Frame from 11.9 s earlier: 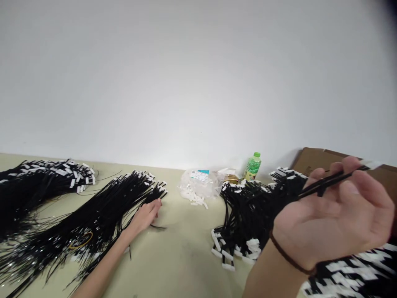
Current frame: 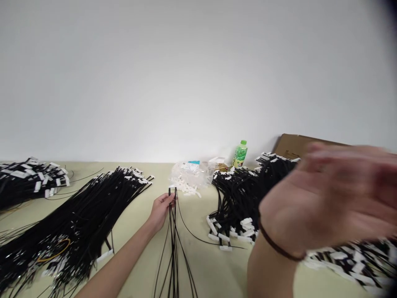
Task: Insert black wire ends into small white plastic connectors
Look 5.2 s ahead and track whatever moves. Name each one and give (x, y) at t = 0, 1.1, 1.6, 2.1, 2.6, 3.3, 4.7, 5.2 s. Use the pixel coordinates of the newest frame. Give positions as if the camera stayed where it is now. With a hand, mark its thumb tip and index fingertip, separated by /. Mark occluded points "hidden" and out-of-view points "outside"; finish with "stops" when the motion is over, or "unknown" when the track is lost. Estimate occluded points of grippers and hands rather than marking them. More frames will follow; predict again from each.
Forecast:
black wire bundle with white connector: (174, 236) (174, 224) (173, 234) (176, 245) (188, 271) (188, 269) (187, 271) (187, 273)
left hand: (175, 195)/(176, 199) (156, 186)/(157, 185) (154, 185)/(156, 193) (162, 186)/(165, 193) (192, 211)/(193, 227) (191, 210)/(192, 226) (194, 216)/(196, 223) (196, 216)/(196, 222)
right hand: (299, 158)/(313, 157) (167, 189)/(167, 191) (177, 196)/(171, 195) (182, 215)/(169, 198) (199, 219)/(192, 214) (199, 227)/(192, 222) (202, 216)/(197, 215) (202, 219)/(197, 218)

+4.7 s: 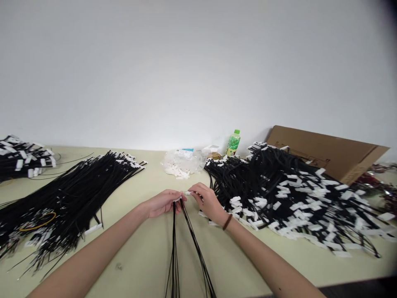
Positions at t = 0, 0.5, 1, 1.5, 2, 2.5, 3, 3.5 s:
right hand: (192, 194)/(187, 194) (191, 197)/(187, 196) (189, 200)/(184, 193) (186, 198)/(190, 198) (189, 201)/(184, 197) (185, 205)/(182, 203) stops

